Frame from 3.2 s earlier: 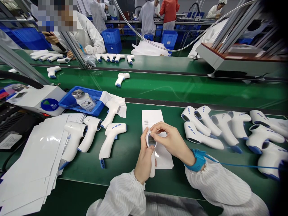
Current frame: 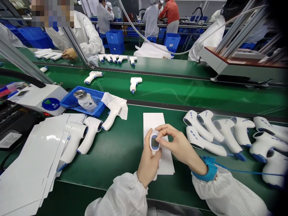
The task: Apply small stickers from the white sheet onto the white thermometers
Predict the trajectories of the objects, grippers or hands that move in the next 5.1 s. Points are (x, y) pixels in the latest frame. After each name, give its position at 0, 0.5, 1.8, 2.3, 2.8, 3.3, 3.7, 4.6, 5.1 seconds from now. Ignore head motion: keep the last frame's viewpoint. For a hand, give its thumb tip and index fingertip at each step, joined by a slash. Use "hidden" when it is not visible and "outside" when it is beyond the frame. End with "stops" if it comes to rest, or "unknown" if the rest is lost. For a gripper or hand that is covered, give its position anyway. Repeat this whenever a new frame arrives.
white and blue thermometer: (154, 147) (157, 148) (156, 150) (156, 149) (155, 139) (153, 144) (157, 155) (161, 87) (146, 80)
left hand: (161, 146)/(151, 130) (161, 146)/(152, 129) (154, 144)/(150, 131) (153, 138)/(153, 132) (153, 136)/(150, 130) (152, 137)/(149, 131) (162, 159)/(152, 128) (155, 147)/(147, 129) (144, 144)/(143, 149)
right hand: (157, 139)/(159, 141) (157, 137)/(158, 139) (154, 141)/(155, 134) (159, 131)/(154, 133) (157, 138)/(161, 142) (157, 145)/(161, 139) (153, 144)/(153, 133) (159, 100)/(162, 93) (207, 155)/(206, 149)

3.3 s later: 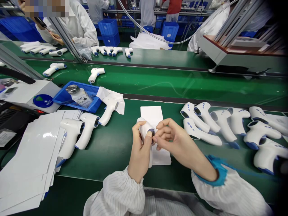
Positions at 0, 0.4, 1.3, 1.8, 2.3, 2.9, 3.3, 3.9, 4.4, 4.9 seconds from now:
white and blue thermometer: (147, 135) (151, 146) (157, 77) (139, 70) stops
white and blue thermometer: (200, 133) (200, 133) (199, 136) (198, 137) (179, 140) (142, 147) (152, 145) stops
glossy white sticker sheet: (156, 137) (156, 137) (156, 137) (152, 137) (32, 151) stops
small clear printed sticker: hidden hidden hidden hidden hidden hidden (164, 154) (161, 151) (153, 137) (153, 137)
left hand: (148, 130)/(145, 124) (159, 151)/(148, 121) (152, 139)/(144, 122) (142, 138)/(140, 142) (11, 157)/(6, 155) (152, 138)/(136, 121) (160, 138)/(146, 124) (160, 137)/(147, 124) (159, 138)/(147, 124) (156, 142)/(146, 124)
right hand: (153, 137)/(157, 131) (149, 137)/(149, 125) (156, 93)/(159, 86) (203, 145)/(202, 140) unknown

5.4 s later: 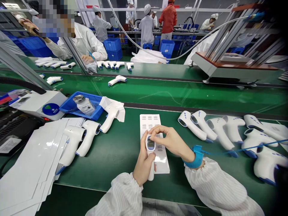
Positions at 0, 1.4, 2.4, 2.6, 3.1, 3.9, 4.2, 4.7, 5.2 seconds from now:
white and blue thermometer: (151, 151) (151, 151) (151, 151) (151, 151) (151, 151) (150, 151) (150, 150) (149, 151) (157, 92)
left hand: (155, 150)/(146, 131) (154, 154)/(146, 131) (152, 146)/(145, 133) (153, 147)/(145, 132) (151, 145)/(145, 132) (150, 145)/(146, 133) (151, 145)/(146, 133) (158, 158)/(146, 132) (148, 138)/(141, 125)
right hand: (151, 138)/(154, 140) (151, 139)/(154, 141) (151, 138)/(152, 140) (151, 138)/(153, 139) (151, 138)/(152, 139) (151, 137)/(152, 139) (149, 142)/(149, 136) (146, 147)/(147, 134) (157, 105)/(160, 98)

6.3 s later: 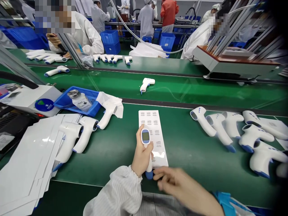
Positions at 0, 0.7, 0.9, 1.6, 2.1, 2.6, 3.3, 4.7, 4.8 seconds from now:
small clear printed sticker: hidden (157, 146) (156, 162) (149, 135) stops
right hand: (158, 180)/(152, 171) (160, 146)/(160, 149) (157, 162)/(160, 164) (151, 132)/(151, 133) (152, 136)/(154, 136) (151, 134)/(151, 135) (150, 132)/(150, 133) (146, 139)/(146, 130) (146, 135)/(146, 130)

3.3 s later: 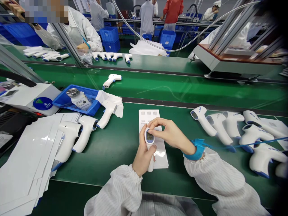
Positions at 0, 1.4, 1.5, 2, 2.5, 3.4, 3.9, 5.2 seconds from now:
white and blue thermometer: (150, 145) (150, 145) (149, 145) (150, 145) (148, 141) (149, 143) (164, 81) (164, 81)
white and blue thermometer: (203, 119) (203, 119) (203, 119) (203, 119) (203, 119) (203, 119) (203, 119) (150, 143)
left hand: (156, 143)/(146, 125) (151, 138)/(145, 125) (153, 141)/(144, 126) (148, 131)/(146, 126) (148, 134)/(145, 126) (160, 152)/(139, 119) (151, 140)/(145, 125) (155, 136)/(143, 124)
right hand: (151, 132)/(151, 132) (146, 138)/(146, 129) (147, 135)/(146, 130) (150, 128)/(150, 129) (151, 132)/(158, 134) (147, 149)/(142, 135) (177, 105)/(182, 97) (155, 185)/(149, 175)

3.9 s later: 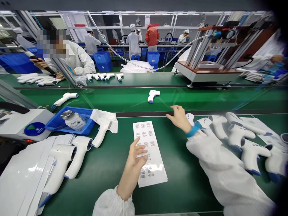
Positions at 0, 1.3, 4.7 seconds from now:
white and blue thermometer: (206, 125) (145, 158) hidden
right hand: (168, 114)/(171, 107) (155, 202)/(149, 193) (157, 185)/(162, 189)

